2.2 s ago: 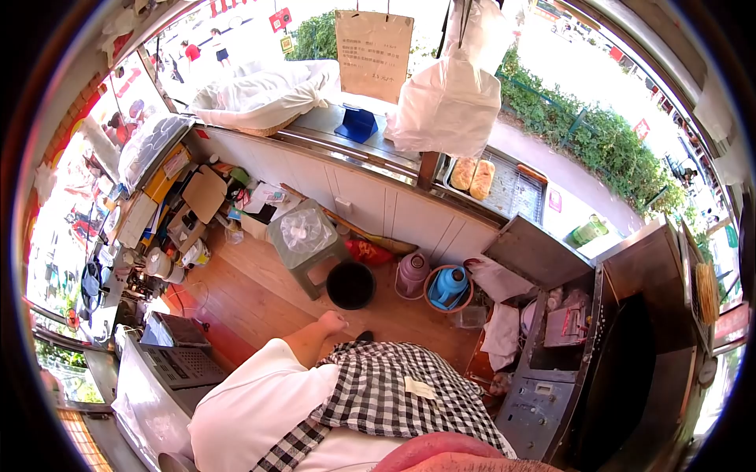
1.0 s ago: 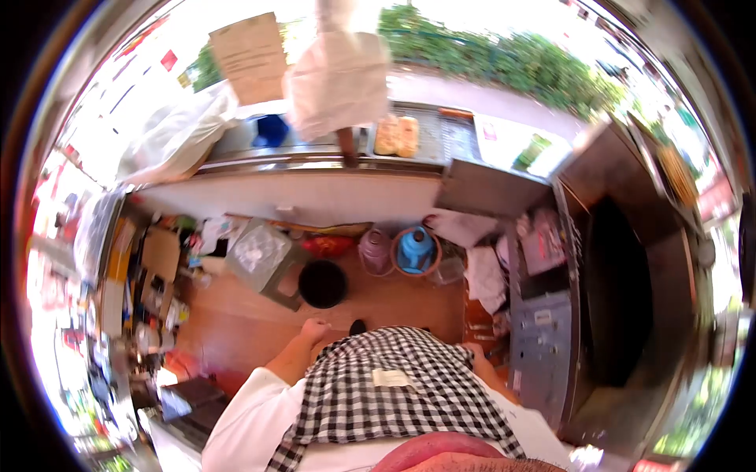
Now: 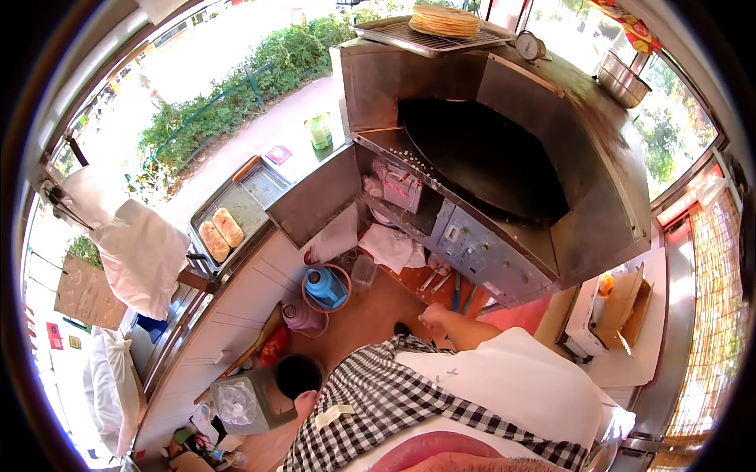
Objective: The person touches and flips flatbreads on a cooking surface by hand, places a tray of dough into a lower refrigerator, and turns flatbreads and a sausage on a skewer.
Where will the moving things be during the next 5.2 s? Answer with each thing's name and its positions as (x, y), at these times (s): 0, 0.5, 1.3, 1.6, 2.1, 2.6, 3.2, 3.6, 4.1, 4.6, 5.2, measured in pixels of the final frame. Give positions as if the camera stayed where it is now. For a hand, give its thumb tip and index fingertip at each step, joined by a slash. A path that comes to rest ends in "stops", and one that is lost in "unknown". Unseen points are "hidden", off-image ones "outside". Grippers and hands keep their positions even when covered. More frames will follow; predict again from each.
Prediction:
left hand: (314, 392)/(316, 393) (315, 394)/(315, 395) (317, 393)/(318, 394) (318, 394)/(319, 395) (319, 395)/(319, 397) (317, 391)/(320, 392) (323, 388)/(323, 390) (329, 391)/(330, 394) (339, 393)/(341, 396) (320, 377)/(321, 380) (288, 347)/(289, 350)
right hand: (418, 318)/(425, 324) (415, 313)/(421, 319) (417, 309)/(424, 315) (417, 312)/(424, 317) (417, 311)/(423, 317) (418, 312)/(424, 318) (420, 306)/(426, 312) (420, 298)/(425, 302) (420, 290)/(425, 293) (416, 287)/(422, 289) (406, 292)/(408, 298)

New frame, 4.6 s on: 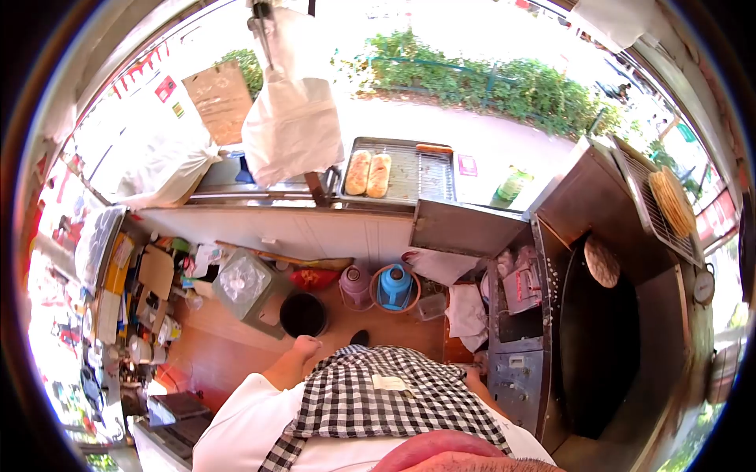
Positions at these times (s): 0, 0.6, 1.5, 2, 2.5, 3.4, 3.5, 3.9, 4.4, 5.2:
round flatbread: (601, 261) (601, 261) (601, 261) (601, 261) (608, 284) (617, 334) (622, 340) (630, 343) (639, 360) (639, 360)
left hand: (321, 345)/(318, 346) (326, 303)/(324, 305) (386, 300)/(384, 296) (498, 306)/(503, 295) (597, 293)/(601, 282) (596, 361)/(594, 359) (588, 366)/(587, 362) (590, 328)/(596, 327) (572, 346)/(585, 342) (567, 314)/(580, 308)
right hand: (453, 370)/(455, 375) (443, 365)/(440, 370) (449, 406)/(446, 408) (448, 424)/(443, 430) (455, 423)/(449, 425) (421, 416)/(416, 416) (429, 420)/(425, 420) (422, 420)/(419, 421) (438, 430)/(433, 429) (433, 430)/(428, 430)

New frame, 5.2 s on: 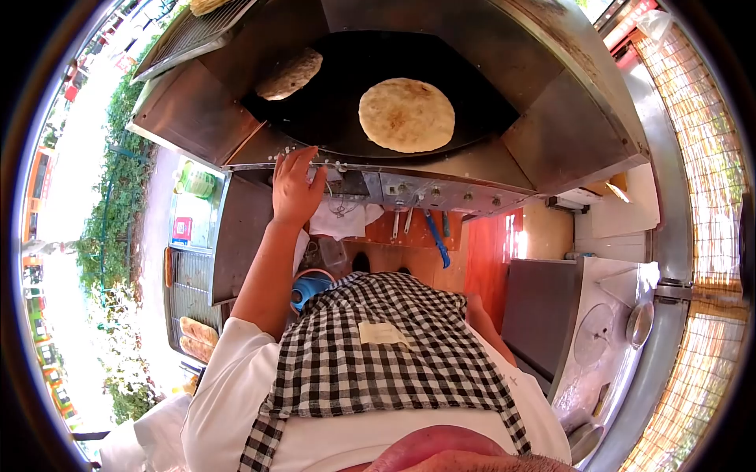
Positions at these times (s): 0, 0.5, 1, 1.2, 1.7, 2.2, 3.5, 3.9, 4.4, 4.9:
round flatbread: (291, 73) (291, 73) (291, 73) (291, 73) (290, 84) (299, 84) (369, 108) (381, 112) (392, 116) (392, 116)
left hand: (322, 169)/(316, 149) (289, 170)/(280, 155) (288, 161)/(284, 145) (291, 147)/(287, 133) (299, 108)/(297, 96) (315, 94)/(311, 87) (364, 128)/(365, 112) (354, 121)/(357, 104) (308, 141)/(308, 125) (369, 155)/(371, 140)

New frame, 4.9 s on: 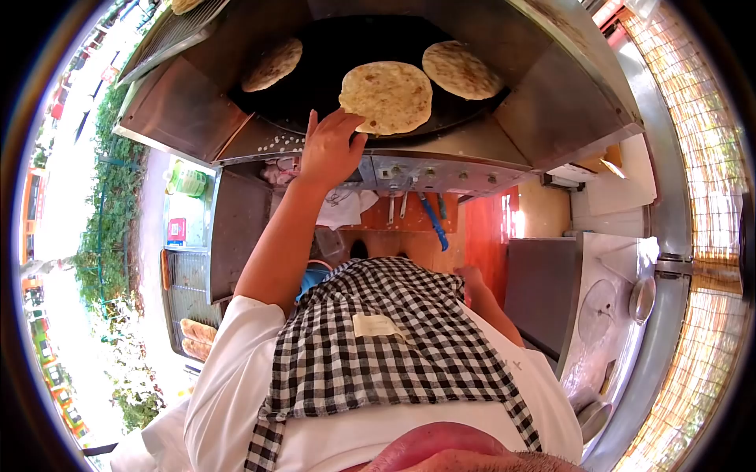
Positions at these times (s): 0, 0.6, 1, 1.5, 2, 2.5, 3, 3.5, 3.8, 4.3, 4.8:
round flatbread: (386, 97) (402, 97) (454, 70) stops
round flatbread: (273, 65) (273, 65) (273, 65) (273, 65) (273, 65) (273, 65) (273, 65) (273, 65) (293, 83) (348, 82) (381, 78)
left hand: (361, 136)/(362, 121) (389, 121)/(387, 104) (249, 118)/(248, 114) unknown
right hand: (457, 266)/(457, 273) (460, 285)/(460, 290) (464, 287)/(464, 291) (460, 267)/(463, 275) (471, 273)/(470, 276) (471, 277)/(475, 282) (469, 269)/(469, 273) (461, 261)/(463, 267) (453, 256)/(455, 262) (446, 269)/(445, 277) (452, 275)/(452, 279)

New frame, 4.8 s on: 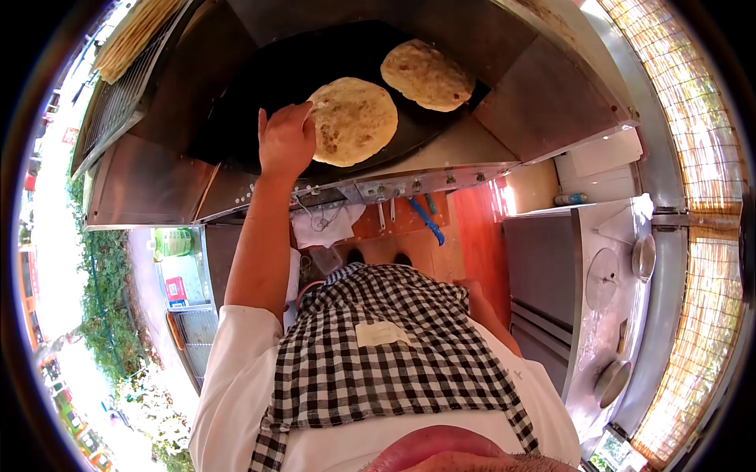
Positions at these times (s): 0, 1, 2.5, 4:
round flatbread: (351, 120) (414, 114) stops
left hand: (310, 121)/(310, 105) (357, 157)/(357, 140) (306, 242)/(302, 240) (247, 151)/(243, 154)
right hand: (456, 279)/(457, 283) (466, 272)/(466, 277) (468, 263)/(470, 270) (451, 270)/(451, 277)

